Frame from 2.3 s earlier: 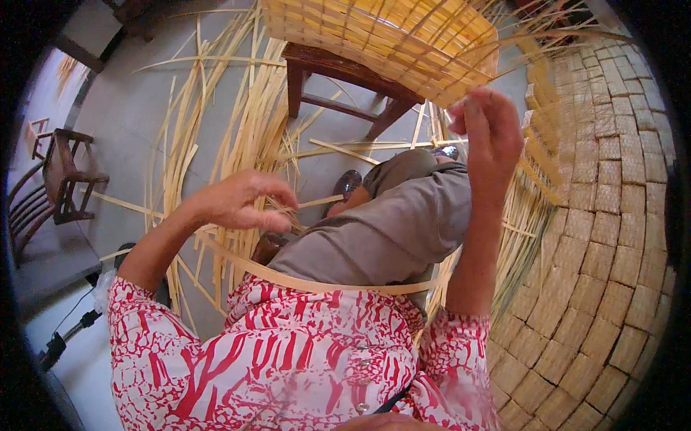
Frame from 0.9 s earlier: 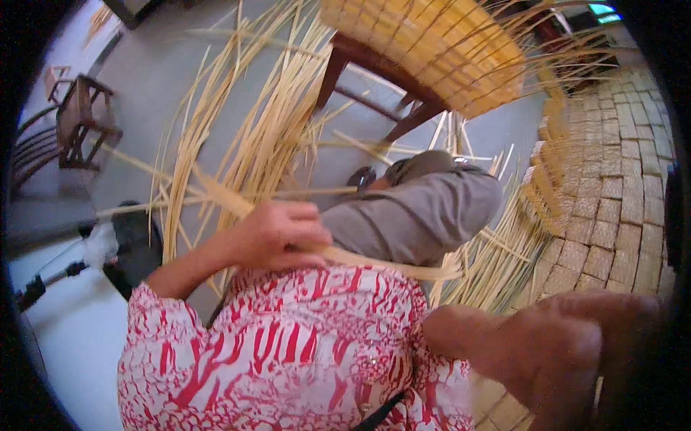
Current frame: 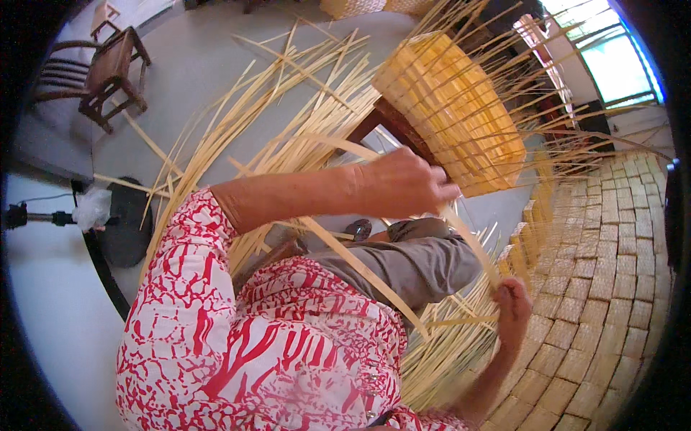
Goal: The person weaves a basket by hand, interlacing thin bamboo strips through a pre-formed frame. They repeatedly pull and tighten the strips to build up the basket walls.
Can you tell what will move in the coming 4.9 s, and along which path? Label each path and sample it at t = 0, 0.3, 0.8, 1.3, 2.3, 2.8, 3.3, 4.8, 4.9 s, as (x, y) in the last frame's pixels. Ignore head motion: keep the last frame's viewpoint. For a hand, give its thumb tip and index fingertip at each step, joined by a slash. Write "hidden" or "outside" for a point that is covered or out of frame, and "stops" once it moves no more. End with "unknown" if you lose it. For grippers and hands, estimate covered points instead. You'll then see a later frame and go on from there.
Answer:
partly woven bamboo basket: (451, 113) (451, 113) (451, 113) (451, 113) (451, 113) (451, 113) (466, 116) (470, 124) (463, 117)
long flat bamboo weaving strip: (437, 203) (431, 185) (437, 171) (318, 222) (454, 180) (430, 177) (481, 181) (471, 144) (470, 138)
left hand: (432, 206)/(442, 193) (423, 164)/(429, 153) (414, 143)/(413, 134) (246, 180)/(264, 151) (448, 163)/(454, 154) (441, 91)/(440, 54) (469, 19)/(452, 24) (555, 171)/(558, 156) (547, 162)/(550, 136)
right hand: (501, 289)/(499, 288) (520, 323)/(518, 324) (513, 324)/(511, 324) (438, 328)/(442, 314) (504, 310)/(497, 312) (510, 255)/(508, 252) (495, 195)/(494, 191) (479, 150)/(478, 155) (475, 146)/(475, 150)

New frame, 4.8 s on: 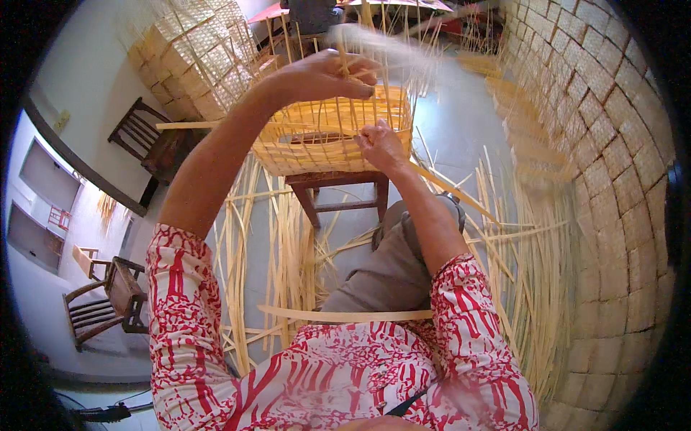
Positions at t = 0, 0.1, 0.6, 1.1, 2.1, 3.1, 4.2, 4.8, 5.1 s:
partly woven bamboo basket: (333, 131) (326, 132) (332, 130) (320, 133) (303, 122) (314, 134) (324, 131) (315, 136) (312, 133)
long flat bamboo weaving strip: (351, 140) (345, 138) (354, 138) (373, 112) (367, 108) (401, 107) (405, 122) (402, 132) (401, 123)
left hand: (371, 95)/(377, 75) (373, 92)/(368, 68) (375, 99)/(381, 96) (356, 111)/(373, 107) (358, 112)/(368, 97) (227, 110)/(230, 107) (246, 127)/(239, 127) (239, 128)/(234, 127) (237, 129)/(233, 128)
right hand: (359, 137)/(365, 139) (352, 139)/(358, 140) (364, 142)/(367, 142) (571, 197)/(565, 188) (425, 100)/(413, 95) (430, 113)/(421, 113) (422, 118)/(418, 117) stops

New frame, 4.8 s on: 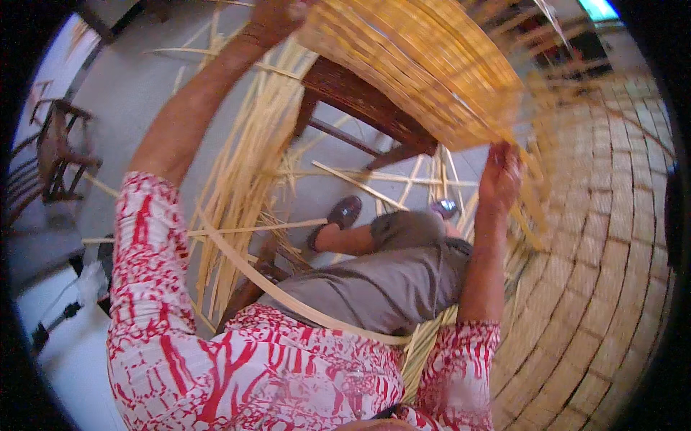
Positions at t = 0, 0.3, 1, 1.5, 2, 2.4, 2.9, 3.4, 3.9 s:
partly woven bamboo basket: (410, 65) (413, 61) (436, 70) (429, 65) (405, 32) (406, 33) (409, 35) (417, 44) (425, 57)
long flat bamboo weaving strip: (486, 131) (493, 126) (485, 122) (487, 116) (501, 131) (504, 129) (511, 138) (516, 146) (502, 137)
left hand: outside outside (445, 92)/(442, 77) (449, 94)/(441, 81) (459, 107)/(460, 94) (467, 107)/(469, 97) (417, 68)/(448, 52) (424, 75)/(453, 59) (400, 60)/(429, 46)
right hand: (516, 149)/(513, 144) (515, 146)/(513, 140) (502, 141)/(499, 135) (505, 137)/(504, 131) (514, 144)/(511, 139) (518, 143)/(511, 137) (529, 158)/(521, 150) (529, 161)/(523, 154) (519, 150)/(516, 147)

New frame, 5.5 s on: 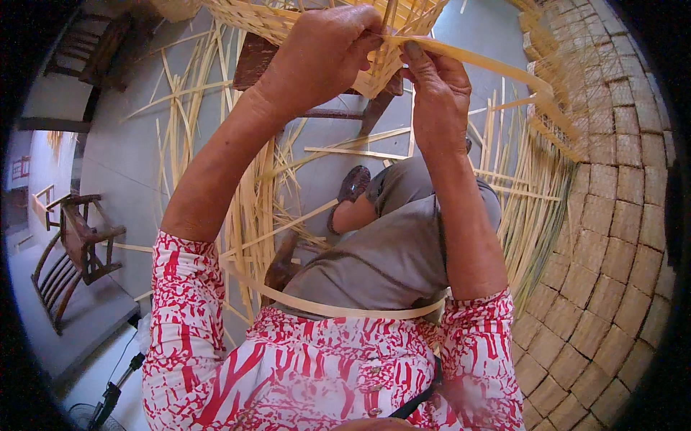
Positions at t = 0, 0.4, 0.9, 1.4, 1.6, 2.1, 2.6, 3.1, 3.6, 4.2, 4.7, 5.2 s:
partly woven bamboo basket: (345, 22) (351, 33) (352, 41) (349, 68) (351, 60) outside outside outside outside outside outside outside
long flat bamboo weaving strip: (416, 43) (386, 52) (368, 69) (360, 97) (357, 87) (380, 34) (391, 45) (390, 29) (393, 2) (411, 3) (424, 19) (433, 27)
left hand: (380, 41)/(374, 35) (349, 42)/(345, 39) (349, 72)/(344, 66) (350, 96)/(352, 79) (342, 87)/(348, 63) (324, 51)/(314, 46) (334, 40)/(320, 31) (338, 29)/(330, 16) (331, 22)/(321, 13) (336, 21)/(331, 12) (335, 21)/(332, 15) (337, 30)/(330, 24)
right hand: (417, 46)/(405, 39) (385, 64)/(399, 67) (378, 70)/(395, 70) (368, 90)/(381, 83) (365, 77)/(378, 71) (389, 50)/(385, 46) (405, 1)/outside outside outside outside (491, 31)/(480, 25) (508, 41)/(481, 34)

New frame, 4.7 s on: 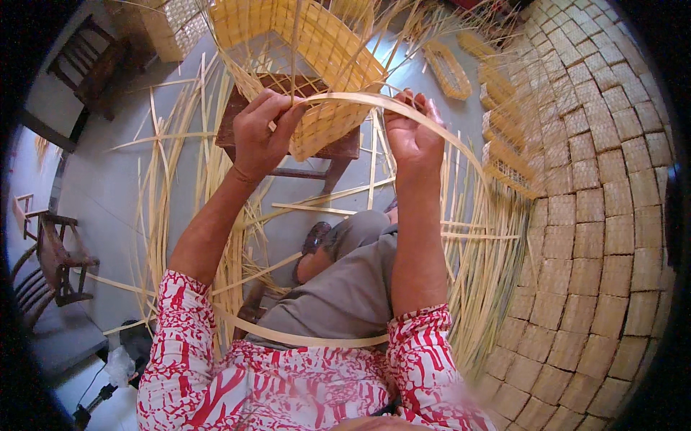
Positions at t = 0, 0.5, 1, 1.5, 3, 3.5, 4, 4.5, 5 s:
partly woven bamboo basket: (297, 70) (319, 75) (296, 109) (287, 117) (312, 115) (313, 125) (318, 120) (311, 128) (309, 128)
long flat bamboo weaving strip: (373, 100) (378, 109) (350, 120) (352, 137) (351, 142) (357, 138) (359, 141) (353, 142) (349, 141)
left hand: (301, 107)/(299, 102) (303, 113)/(298, 106) (258, 138)/(255, 134) (248, 137)/(243, 133) (304, 130)/(297, 120) (305, 132)/(300, 119) (325, 120)/(326, 113) (309, 117)/(312, 105) (306, 132)/(286, 98)
right hand: (432, 101)/(421, 98) (441, 113)/(418, 110) (371, 133)/(362, 134) (368, 133)/(363, 132) (363, 146)/(361, 142) (351, 140)/(347, 137) (352, 143)/(348, 137) (350, 142)/(343, 137) (340, 141)/(332, 136)

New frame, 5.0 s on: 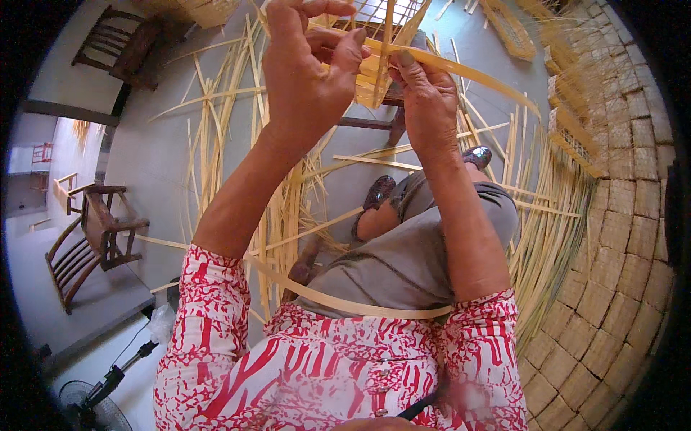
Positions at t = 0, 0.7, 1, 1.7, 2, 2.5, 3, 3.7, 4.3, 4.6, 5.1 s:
partly woven bamboo basket: (362, 32) (351, 41) (355, 42) (355, 40) (353, 38) (356, 68) (348, 65) outside outside outside outside
long flat bamboo weaving strip: (416, 56) (408, 52) (411, 64) (402, 65) (387, 67) (380, 95) (360, 89) (406, 49) (390, 34) (397, 32) (406, 27)
left hand: (358, 31)/outside (372, 57)/(370, 53) (369, 65)/(369, 61) (369, 62)/(369, 59) (370, 68)/(371, 66) (367, 102)/(368, 95) (344, 89)/(343, 75) (351, 62)/(339, 54) (356, 54)/(347, 44) (350, 47)/(340, 42) (346, 39)/(336, 39)
right hand: (404, 54)/(393, 51) (388, 57)/(385, 50) (389, 67)/(383, 60) (397, 63)/(406, 68) (398, 70)/(408, 71) (391, 87)/(407, 77) (367, 77)/(395, 69) (433, 20)/(421, 11) outside/(387, 13) outside (468, 25)/(452, 23)

